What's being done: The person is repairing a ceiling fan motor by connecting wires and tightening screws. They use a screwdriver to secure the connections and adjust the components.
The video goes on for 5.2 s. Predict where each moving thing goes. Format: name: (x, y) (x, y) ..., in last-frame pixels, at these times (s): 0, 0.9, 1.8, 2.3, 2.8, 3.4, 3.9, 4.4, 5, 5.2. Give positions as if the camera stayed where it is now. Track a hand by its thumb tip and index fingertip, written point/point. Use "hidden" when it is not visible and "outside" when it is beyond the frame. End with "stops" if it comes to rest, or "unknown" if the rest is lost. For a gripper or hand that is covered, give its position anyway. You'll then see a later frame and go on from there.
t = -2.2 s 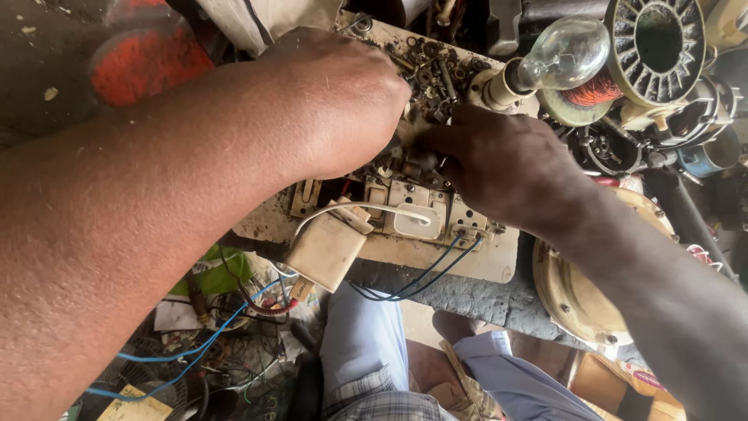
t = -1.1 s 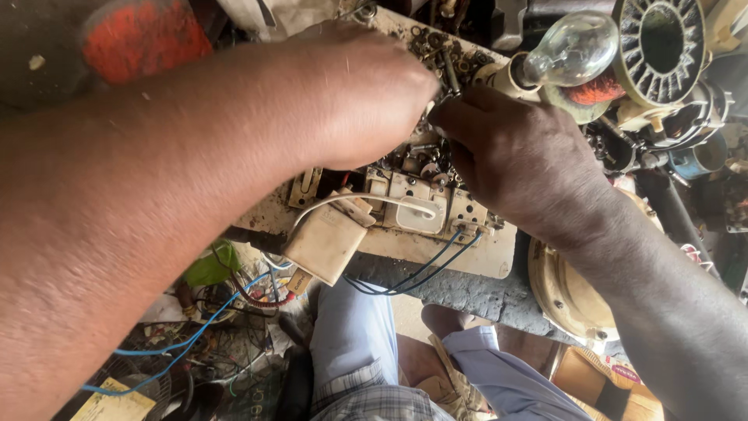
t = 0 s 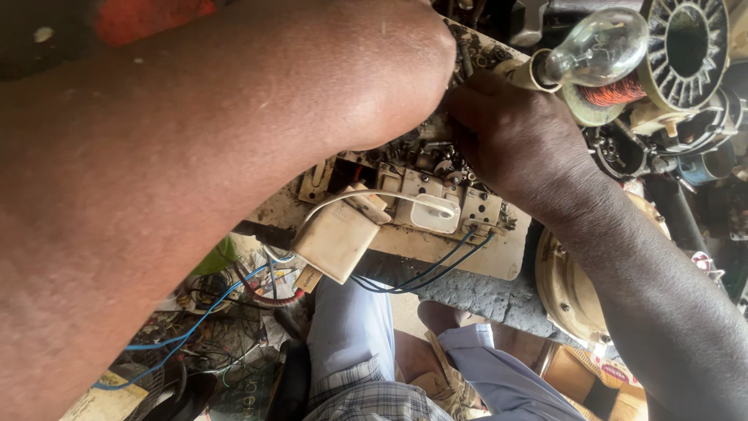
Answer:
small dark connector piece: hidden hidden hidden hidden hidden hidden hidden (488, 72) (485, 85) (489, 88)
left hand: (359, 98)/(359, 99) (330, 95)/(325, 95) (330, 103)/(321, 105) (329, 113)/(319, 115) (329, 117)/(317, 120) (366, 101)/(350, 106) (388, 108)/(376, 115) (474, 78)/(481, 55) (472, 109)/(473, 78) (476, 115)/(469, 78)
right hand: (446, 125)/(445, 101) (506, 143)/(506, 128) (440, 142)/(431, 117) (442, 143)/(429, 122) (437, 136)/(430, 121) (445, 123)/(431, 111) (453, 144)/(458, 131) (503, 115)/(524, 108) (490, 108)/(507, 105) (494, 108)/(507, 106)

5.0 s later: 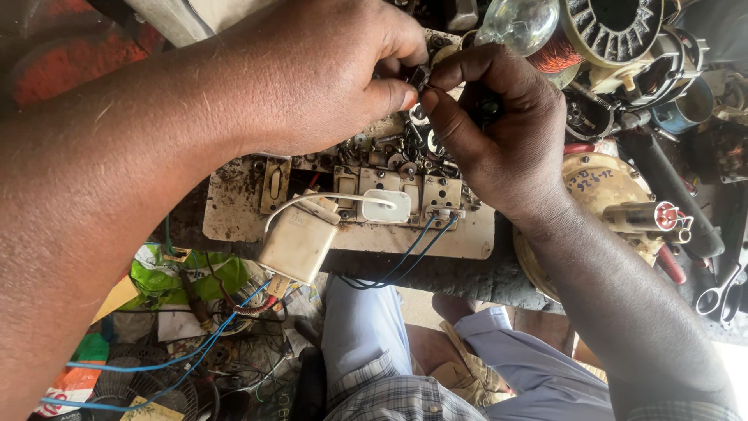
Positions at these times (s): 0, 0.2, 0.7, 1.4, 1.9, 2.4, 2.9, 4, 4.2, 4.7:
left hand: (409, 103)/(407, 73) (414, 108)/(403, 74) (392, 103)/(377, 72) (321, 101)/(315, 89) (320, 103)/(316, 95) (321, 90)/(319, 85) (295, 64)/(296, 61) (334, 115)/(342, 70) (334, 114)/(334, 77) (334, 123)/(333, 79)
right hand: (429, 98)/(444, 93) (434, 98)/(445, 94) (429, 104)/(435, 100) (367, 141)/(356, 121) (396, 136)/(395, 122) (356, 149)/(344, 138) (413, 151)/(409, 143) (408, 160)/(407, 141) (411, 153)/(409, 135) (420, 141)/(406, 121)

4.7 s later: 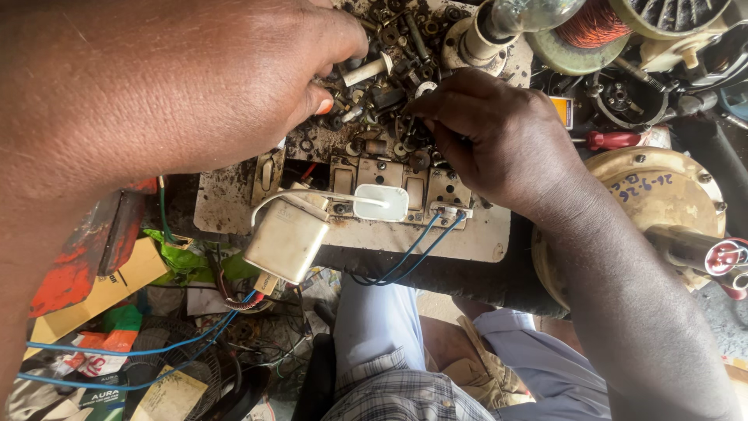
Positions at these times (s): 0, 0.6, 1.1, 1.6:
right hand: (430, 128)/(414, 107) (432, 145)/(412, 124) (444, 136)/(433, 130) (453, 119)/(436, 105)

